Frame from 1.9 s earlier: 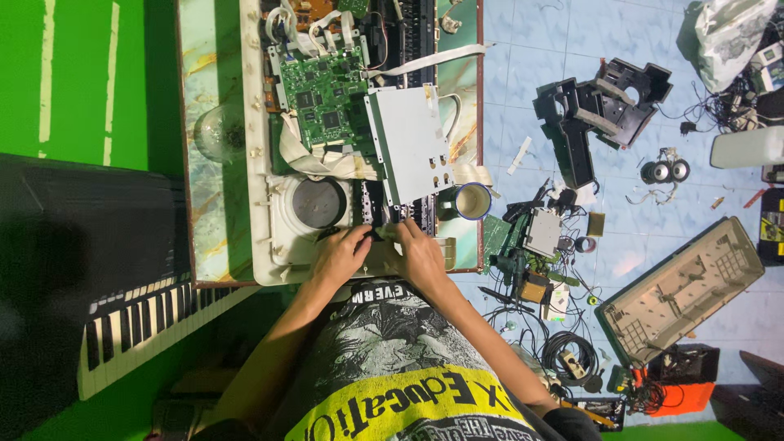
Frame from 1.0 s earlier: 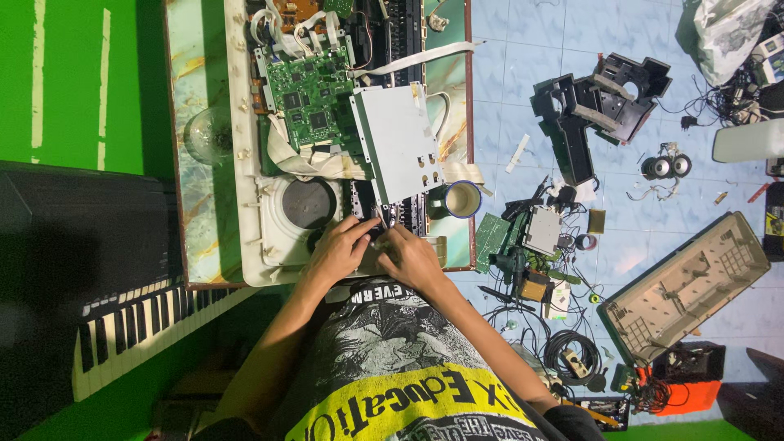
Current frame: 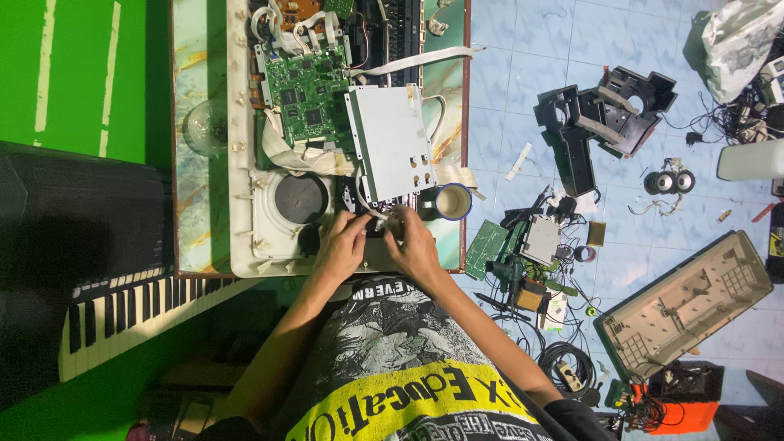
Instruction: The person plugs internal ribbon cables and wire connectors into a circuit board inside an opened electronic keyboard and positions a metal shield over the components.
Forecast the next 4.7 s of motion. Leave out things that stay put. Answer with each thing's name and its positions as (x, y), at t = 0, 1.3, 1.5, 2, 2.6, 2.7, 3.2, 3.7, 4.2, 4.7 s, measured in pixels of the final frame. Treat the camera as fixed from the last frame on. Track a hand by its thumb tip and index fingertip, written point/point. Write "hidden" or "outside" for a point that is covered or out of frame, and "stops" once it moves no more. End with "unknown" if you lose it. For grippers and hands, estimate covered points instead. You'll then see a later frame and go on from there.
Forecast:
silver metal shield plate: (391, 141) (410, 131) stops
right hand: (388, 232)/(396, 210) (391, 240)/(385, 228) (380, 256)/(382, 242) (378, 261)/(374, 244) (379, 250)/(380, 232) (378, 252)/(381, 235) (380, 251)/(382, 235) (379, 254)/(385, 245) (385, 249)/(387, 234) (387, 240)/(393, 228)

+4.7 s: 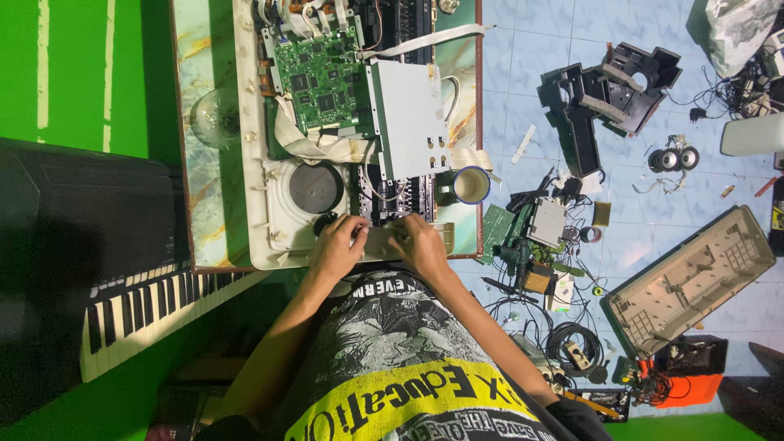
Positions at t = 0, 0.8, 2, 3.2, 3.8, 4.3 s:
left hand: (366, 229)/(365, 223) (361, 234)/(360, 220) (361, 232)/(360, 223) (352, 221)/(353, 210) (357, 222)/(355, 210) (356, 226)/(354, 219)
right hand: (393, 239)/(398, 226) (380, 233)/(379, 228) (378, 241)/(379, 237) (366, 234)/(365, 225) (373, 235)/(379, 221) (374, 220)/(374, 211)

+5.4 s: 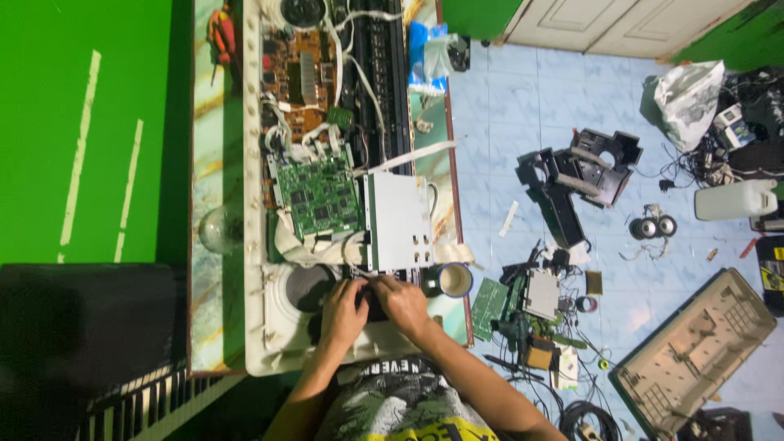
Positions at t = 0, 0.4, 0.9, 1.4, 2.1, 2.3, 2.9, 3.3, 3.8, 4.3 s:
right hand: (382, 294)/(374, 282) (386, 301)/(378, 291) (384, 303)/(380, 296) (386, 299)/(384, 295) (386, 295)/(383, 289) (386, 301)/(383, 293) (385, 295)/(383, 289) (383, 299)/(386, 292) (388, 287)/(388, 282) (396, 297)/(392, 291)

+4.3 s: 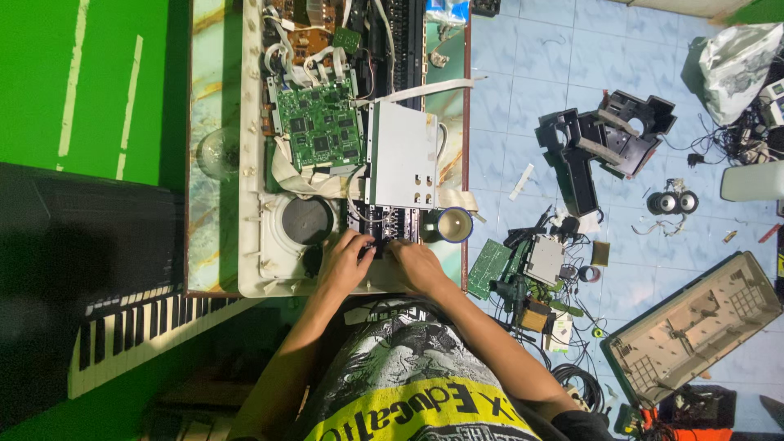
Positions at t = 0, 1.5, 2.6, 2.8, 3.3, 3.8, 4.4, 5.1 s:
right hand: (394, 260)/(390, 254) (400, 258)/(393, 247) (391, 253)/(392, 247) (397, 260)/(399, 254) (397, 261)/(397, 254) (396, 265)/(397, 255) (404, 268)/(403, 259) (383, 245)/(380, 242)

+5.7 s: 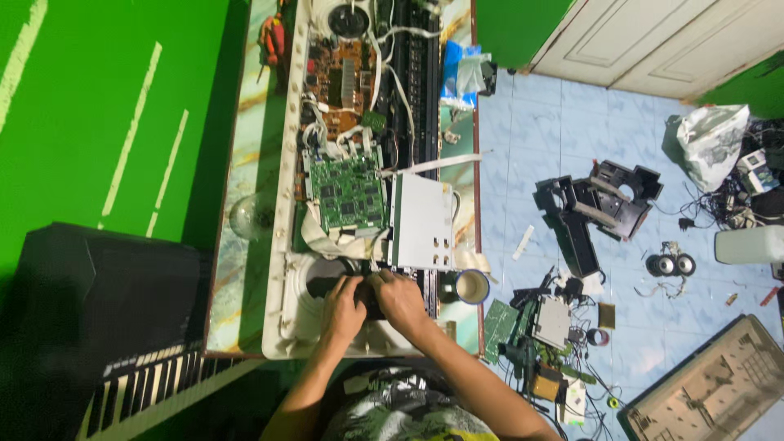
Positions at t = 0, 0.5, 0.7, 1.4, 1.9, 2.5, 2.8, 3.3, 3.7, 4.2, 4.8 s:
small crumpled white tissue: hidden hidden hidden (400, 290) (485, 263) (550, 227) (551, 226) (533, 231) (467, 248) (393, 233) (358, 214)
left hand: (358, 299)/(359, 277) (360, 295)/(361, 282) (360, 288)/(358, 280) (377, 285)/(376, 269) (469, 269)/(464, 259) (536, 237)/(533, 222) (539, 240)/(534, 224) (525, 246)/(520, 230) (457, 258)/(448, 243) (389, 238)/(377, 233) (364, 230)/(345, 227)
right hand: (382, 293)/(374, 280) (384, 297)/(379, 290) (387, 303)/(383, 299) (401, 296)/(399, 288) (486, 269)/(482, 259) (548, 243)/(549, 232) (546, 237)/(550, 223) (534, 236)/(533, 225) (467, 254)/(465, 242) (395, 237)/(387, 229) (369, 216)/(352, 213)

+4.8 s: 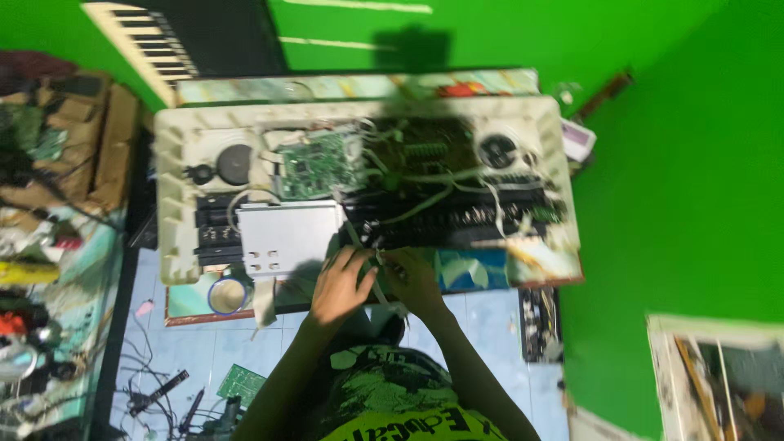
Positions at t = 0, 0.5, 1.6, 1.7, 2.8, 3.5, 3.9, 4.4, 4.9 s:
small crumpled white tissue: (385, 260) (339, 208) (327, 164) (327, 161) (328, 163) hidden hidden (324, 160) (347, 158)
left hand: (373, 270)/(369, 253) (310, 212)/(305, 200) (320, 181)/(313, 174) stops
right hand: (387, 270)/(383, 254) (345, 215)/(341, 204) (328, 174)/(328, 168) (330, 174)/(329, 165) (330, 174)/(332, 165) (339, 177)/(345, 167) (339, 176)/(339, 163) (325, 170)/(327, 161) (351, 158)/(357, 158)

